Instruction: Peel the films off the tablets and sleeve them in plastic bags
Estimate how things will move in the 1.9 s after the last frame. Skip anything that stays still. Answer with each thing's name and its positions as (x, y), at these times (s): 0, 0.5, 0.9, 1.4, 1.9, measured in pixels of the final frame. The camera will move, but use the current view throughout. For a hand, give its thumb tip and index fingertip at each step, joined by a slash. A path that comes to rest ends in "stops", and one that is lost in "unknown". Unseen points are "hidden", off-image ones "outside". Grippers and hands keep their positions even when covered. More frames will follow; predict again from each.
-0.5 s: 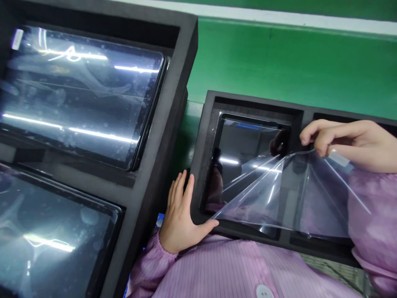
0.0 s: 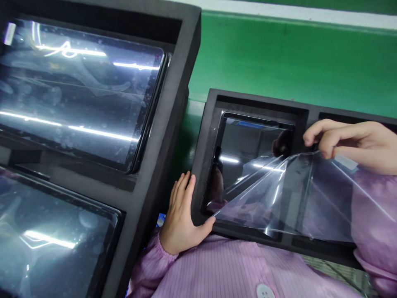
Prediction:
clear protective film: (299, 193) (298, 194) (289, 194) (281, 198) (284, 199)
left hand: (207, 212)/(193, 174) (206, 210)/(193, 174) (204, 206)/(194, 175) (200, 204)/(200, 177) (219, 175)/(217, 150)
right hand: (318, 151)/(326, 161) (317, 154)/(325, 163) (310, 159)/(320, 170) (304, 168)/(313, 178) (304, 170)/(312, 179)

